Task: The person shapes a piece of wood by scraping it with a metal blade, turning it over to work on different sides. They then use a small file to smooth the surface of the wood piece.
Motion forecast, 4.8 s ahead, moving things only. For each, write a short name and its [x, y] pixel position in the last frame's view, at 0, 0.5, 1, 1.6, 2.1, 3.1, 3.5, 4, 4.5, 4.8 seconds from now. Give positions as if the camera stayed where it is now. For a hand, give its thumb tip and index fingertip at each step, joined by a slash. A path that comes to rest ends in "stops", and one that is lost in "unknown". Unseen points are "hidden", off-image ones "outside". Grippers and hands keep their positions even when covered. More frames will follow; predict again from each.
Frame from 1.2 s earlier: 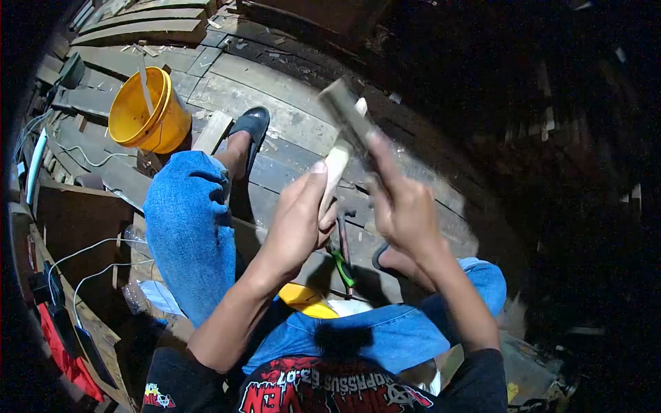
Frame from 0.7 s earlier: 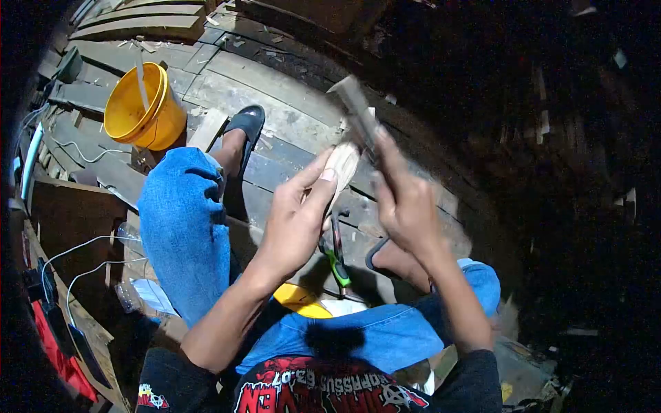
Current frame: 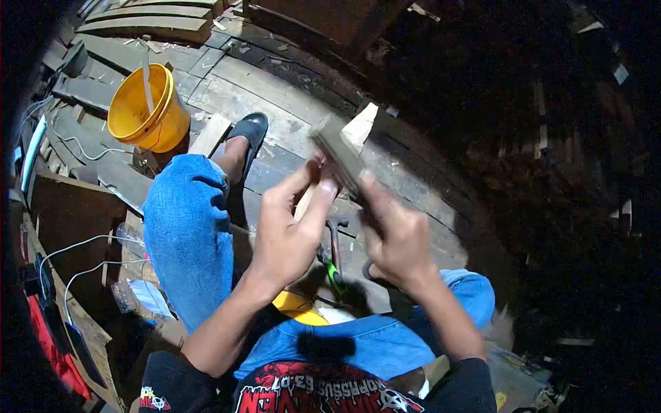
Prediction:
pale tapered wood piece: [335, 161] [342, 186] [339, 183] [380, 159] [401, 186] [412, 185] [433, 189] [455, 189] stops
long flat sanding file: [351, 173] [398, 141] [387, 147] [529, 146] [508, 173] [507, 170] [496, 169] [517, 179] [512, 176] [508, 175]
left hand: [329, 187]/[328, 157] [340, 201]/[338, 166] [333, 195]/[333, 164] [358, 196]/[362, 186] [388, 219]/[380, 208] [382, 229]/[378, 190] [387, 233]/[378, 189] [377, 216]/[377, 203] [380, 212]/[379, 200] [375, 218]/[376, 206]
right hand: [363, 216]/[365, 168] [387, 190]/[397, 140] [376, 192]/[391, 142] [518, 144]/[523, 125] [500, 179]/[484, 177] [492, 164]/[482, 167] [482, 165]/[471, 174] [513, 162]/[495, 174] [509, 160]/[492, 164] [504, 159]/[492, 164]

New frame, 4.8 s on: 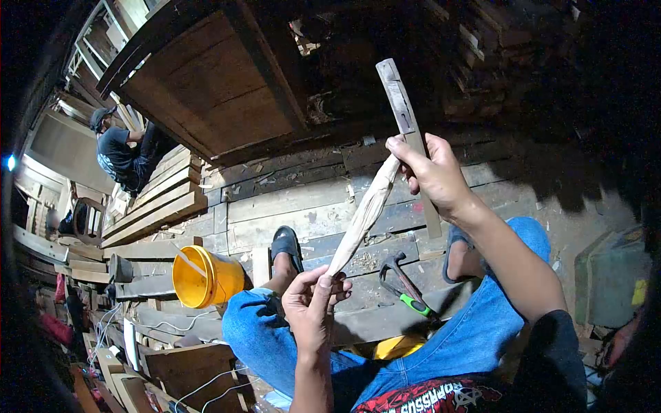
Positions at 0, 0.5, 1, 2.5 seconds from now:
pale tapered wood piece: [367, 212] [371, 224] [365, 246] [357, 244]
long flat sanding file: [414, 142] [406, 157] [376, 198] [377, 203]
left hand: [324, 277]/[328, 265] [339, 290]/[337, 284] [354, 294]/[351, 286] [341, 287]/[338, 274]
right hand: [390, 140]/[394, 151] [381, 154]/[386, 168] [361, 201]/[370, 213] [361, 202]/[366, 216]

